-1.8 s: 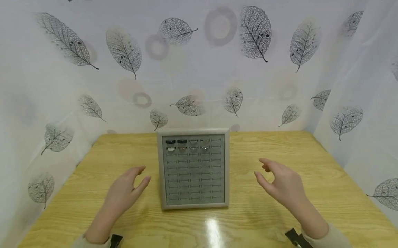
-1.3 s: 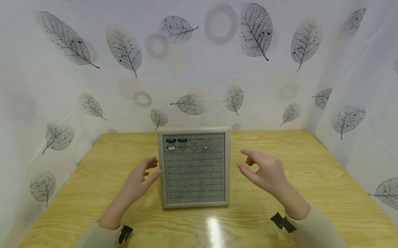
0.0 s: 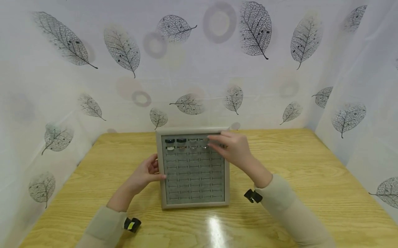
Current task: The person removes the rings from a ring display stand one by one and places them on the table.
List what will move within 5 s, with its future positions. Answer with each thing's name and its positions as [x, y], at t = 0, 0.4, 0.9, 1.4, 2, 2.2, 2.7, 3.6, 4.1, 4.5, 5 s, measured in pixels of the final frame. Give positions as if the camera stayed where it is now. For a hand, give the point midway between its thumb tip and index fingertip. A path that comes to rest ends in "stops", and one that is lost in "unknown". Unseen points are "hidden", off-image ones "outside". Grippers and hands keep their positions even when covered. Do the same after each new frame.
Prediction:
thin metal ring: [204, 140] [204, 140] [204, 140] [206, 139] [220, 144] [229, 145] [240, 151] [241, 158] [242, 162] [244, 164] [245, 169]
right hand: [207, 142] [205, 141] [205, 141] [206, 141] [221, 145] [232, 148] [242, 155] [242, 161] [244, 165] [246, 167] [246, 172]

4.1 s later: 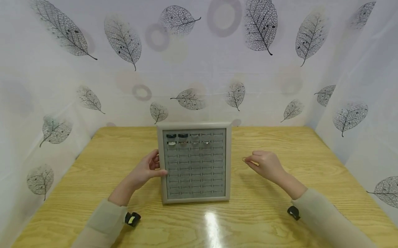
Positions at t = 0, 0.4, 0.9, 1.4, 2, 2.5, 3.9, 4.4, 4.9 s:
thin metal ring: [244, 159] [246, 161] [246, 166] [247, 171] stops
right hand: [245, 162] [247, 164] [247, 169] [246, 174] [247, 176] [247, 175] [236, 157] [221, 152] [210, 147]

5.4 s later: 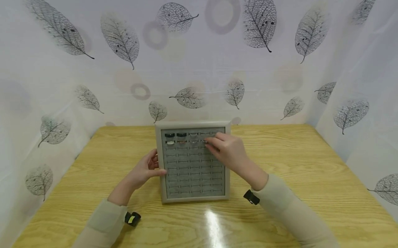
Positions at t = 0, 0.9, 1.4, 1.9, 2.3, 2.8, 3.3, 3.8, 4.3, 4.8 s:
shiny silver ring: [205, 142] [205, 143] [212, 148] [229, 155] [241, 158] [248, 162] [254, 165] [255, 169] stops
right hand: [205, 143] [206, 146] [214, 152] [229, 158] [242, 162] [249, 165] [254, 168] [256, 170] stops

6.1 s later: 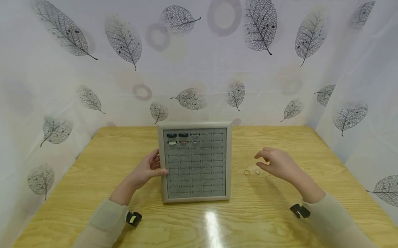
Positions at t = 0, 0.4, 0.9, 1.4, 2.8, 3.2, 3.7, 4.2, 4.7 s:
silver band ring: [195, 135] [195, 135] [195, 135] [195, 135] [195, 135] [194, 135] [197, 136] [215, 144] [236, 154]
right hand: [256, 163] [253, 159] [238, 150] [214, 144] [195, 136] [195, 136] [198, 137] [217, 147] [236, 158]

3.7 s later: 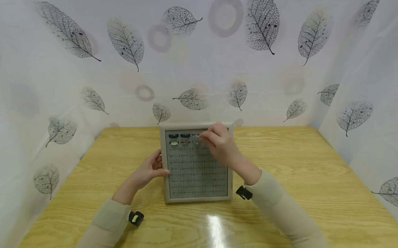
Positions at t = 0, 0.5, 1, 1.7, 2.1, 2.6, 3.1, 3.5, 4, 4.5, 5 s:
silver band ring: [199, 136] [217, 145] [237, 155] [246, 169] [249, 178] [251, 181] stops
right hand: [199, 137] [218, 147] [238, 158] [246, 173] [250, 181] [252, 185] [253, 185] [254, 186] [252, 185] [248, 173] [237, 165]

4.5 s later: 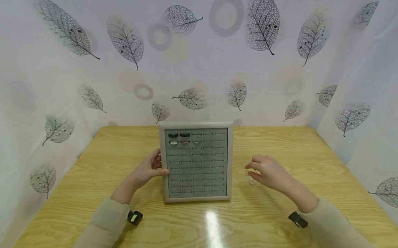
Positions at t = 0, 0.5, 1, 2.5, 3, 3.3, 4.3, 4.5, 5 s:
slim silver ring: [197, 143] [197, 143] [197, 143] [195, 143] [195, 143] [197, 145] [236, 152] [246, 156] [259, 166]
right hand: [247, 172] [236, 165] [223, 158] [195, 143] [197, 145] [198, 146] [237, 154] [247, 158] [259, 167]

